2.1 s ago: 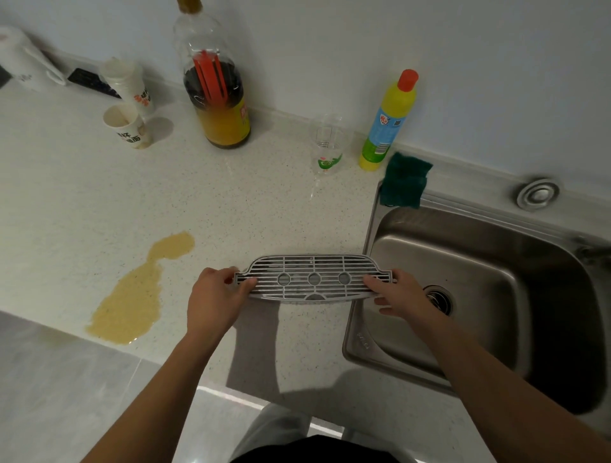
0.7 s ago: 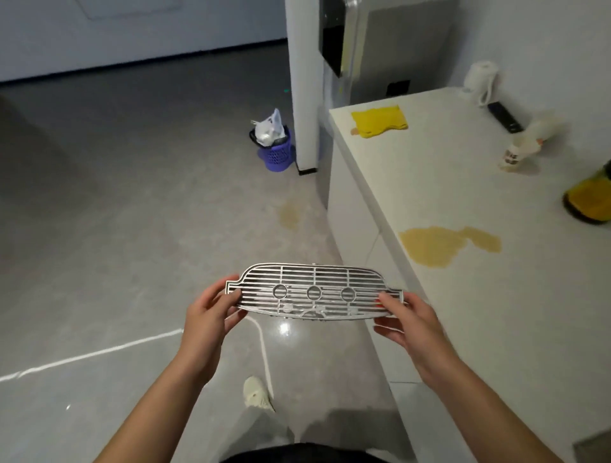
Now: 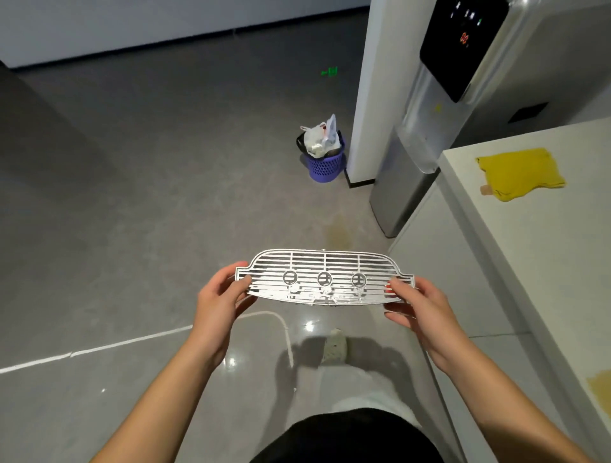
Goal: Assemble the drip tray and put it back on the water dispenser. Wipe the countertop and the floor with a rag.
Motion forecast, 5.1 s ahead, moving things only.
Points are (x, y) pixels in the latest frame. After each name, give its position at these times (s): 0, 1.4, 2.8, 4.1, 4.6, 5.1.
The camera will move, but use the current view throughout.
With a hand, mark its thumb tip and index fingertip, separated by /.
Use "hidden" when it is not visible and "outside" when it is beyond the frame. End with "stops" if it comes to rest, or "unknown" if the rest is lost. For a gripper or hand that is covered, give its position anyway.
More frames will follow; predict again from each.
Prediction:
gray slotted drip tray: (325, 278) (356, 75) (412, 138) (416, 135) (416, 123) (416, 123)
yellow rag: (520, 173) (520, 173) (520, 173) (520, 173) (520, 173) (488, 193)
left hand: (248, 281)/(252, 269) (325, 50)/(332, 47) (396, 113)/(399, 116) (402, 112)/(400, 117) (407, 87)/(412, 92) (455, 115)/(466, 117)
right hand: (392, 281)/(389, 279) (387, 96)/(386, 106) (426, 160)/(424, 166) (431, 154)/(428, 160) (483, 135)/(499, 136) (478, 188)/(503, 190)

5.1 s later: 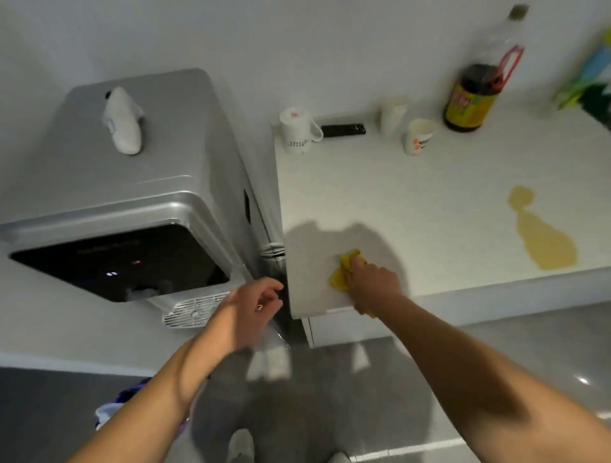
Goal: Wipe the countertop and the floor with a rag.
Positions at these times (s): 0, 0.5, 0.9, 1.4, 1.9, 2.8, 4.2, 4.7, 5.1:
yellow rag: (347, 273) (491, 272) (599, 248) (591, 242) (568, 250) (526, 186) (508, 210) (502, 221) (483, 197)
left hand: (279, 302)/(283, 288) (401, 259)/(402, 241) (472, 227)/(459, 209) (469, 227)/(460, 204) (469, 229)/(461, 205) (470, 227)/(460, 201) (450, 225)/(434, 208) (448, 228)/(438, 206) (443, 221)/(430, 208)
right hand: (354, 287)/(358, 264) (500, 252)/(515, 266) (606, 241)/(606, 236) (585, 255)/(593, 226) (552, 261)/(563, 237) (512, 171)/(514, 162) (496, 209)/(481, 191) (486, 203)/(494, 191) (466, 190)/(460, 174)

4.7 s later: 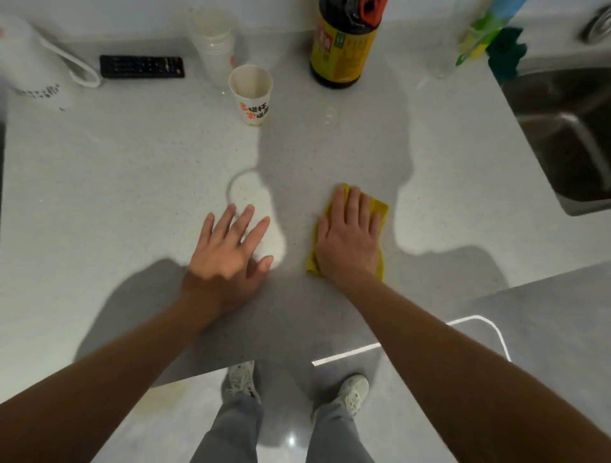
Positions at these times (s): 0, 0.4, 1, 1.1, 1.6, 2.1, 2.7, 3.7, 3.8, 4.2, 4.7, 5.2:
yellow rag: (348, 236) (333, 199) (404, 193) (380, 162) (380, 279) (348, 165) (311, 295) outside outside outside (164, 454) (183, 422)
left hand: (266, 258)/(262, 220) (258, 250)/(256, 220) (267, 252)/(260, 220) (264, 247)/(257, 219) (253, 248)/(255, 225) (254, 245)/(255, 218) (216, 315)/(227, 303) outside outside outside (112, 437)/(103, 421) (117, 433)/(106, 415)
right hand: (323, 218)/(343, 195) (304, 194)/(305, 164) (380, 182)/(392, 158) (356, 151)/(368, 129) (353, 273)/(359, 237) (324, 155)/(338, 131) (314, 299)/(329, 291) outside outside outside (164, 447)/(170, 443) (184, 415)/(186, 402)

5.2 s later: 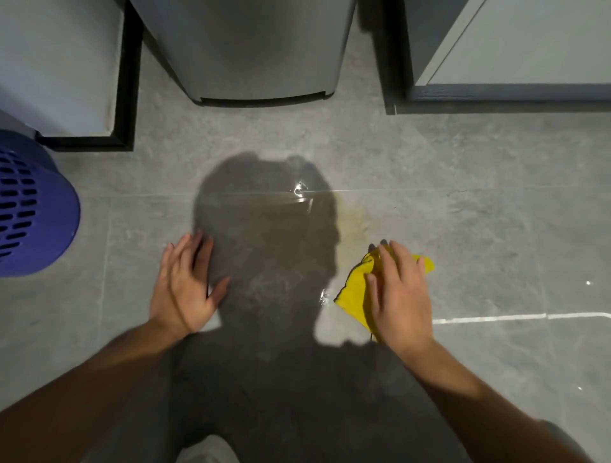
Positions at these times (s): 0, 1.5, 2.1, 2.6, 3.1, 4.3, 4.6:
yellow rag: (372, 289) (323, 198) (321, 319) (292, 158) (315, 299) (282, 255) (252, 160)
left hand: (226, 277)/(205, 241) (226, 275)/(208, 238) (224, 275)/(205, 238) (224, 275)/(204, 236) (222, 273)/(205, 236) (175, 268)/(147, 227) (174, 265)/(147, 224)
right hand: (376, 275)/(382, 248) (296, 218)/(320, 172) (282, 348)/(317, 300) (277, 190)/(277, 138) (295, 344)/(301, 284) (252, 290)/(274, 237) (238, 198)/(235, 140)

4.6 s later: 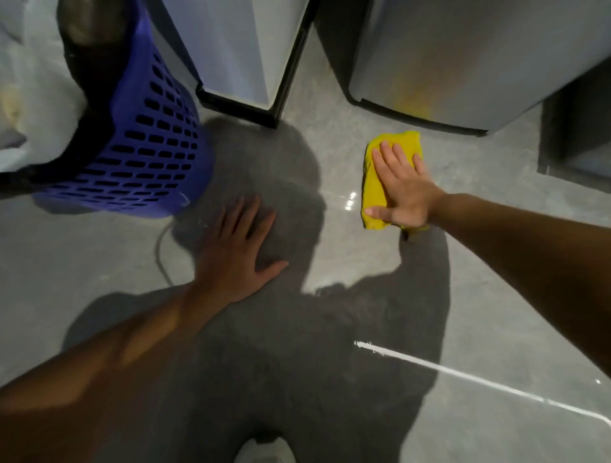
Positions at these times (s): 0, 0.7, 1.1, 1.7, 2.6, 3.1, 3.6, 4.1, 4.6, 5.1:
yellow rag: (390, 179) (386, 211) (364, 270) (475, 220) (507, 283) (443, 360) (462, 213) (447, 357) outside hidden
left hand: (284, 258)/(268, 209) (279, 255)/(267, 212) (275, 258)/(263, 213) (286, 262)/(270, 212) (341, 260)/(342, 215) (341, 259)/(342, 216) (339, 251)/(344, 215) (336, 253)/(337, 218) (354, 334)/(332, 337) unknown
right hand: (363, 212)/(376, 152) (344, 216)/(394, 181) (334, 304)/(354, 247) (434, 216)/(481, 189) (471, 276)/(519, 257) (399, 380)/(434, 338) (422, 216)/(458, 187) (410, 371)/(437, 337) (608, 439)/(588, 445) unknown

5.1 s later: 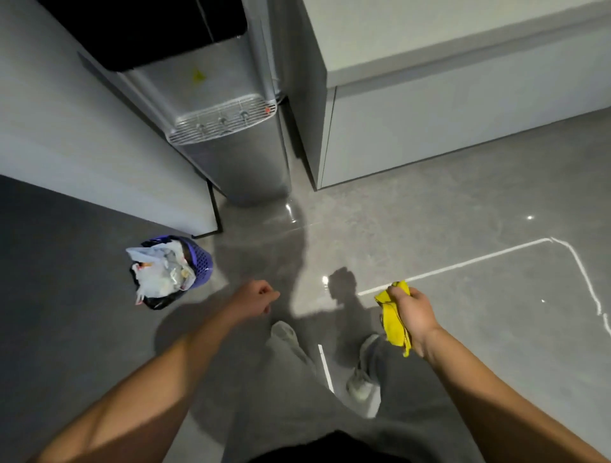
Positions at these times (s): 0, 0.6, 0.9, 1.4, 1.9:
yellow rag: (394, 318) (528, 219) (595, 77) outside outside
left hand: (274, 295)/(270, 302) (374, 207)/(376, 213) (429, 108)/(436, 111) outside outside
right hand: (390, 294)/(385, 302) (518, 184)/(505, 201) (582, 42)/(576, 60) outside outside

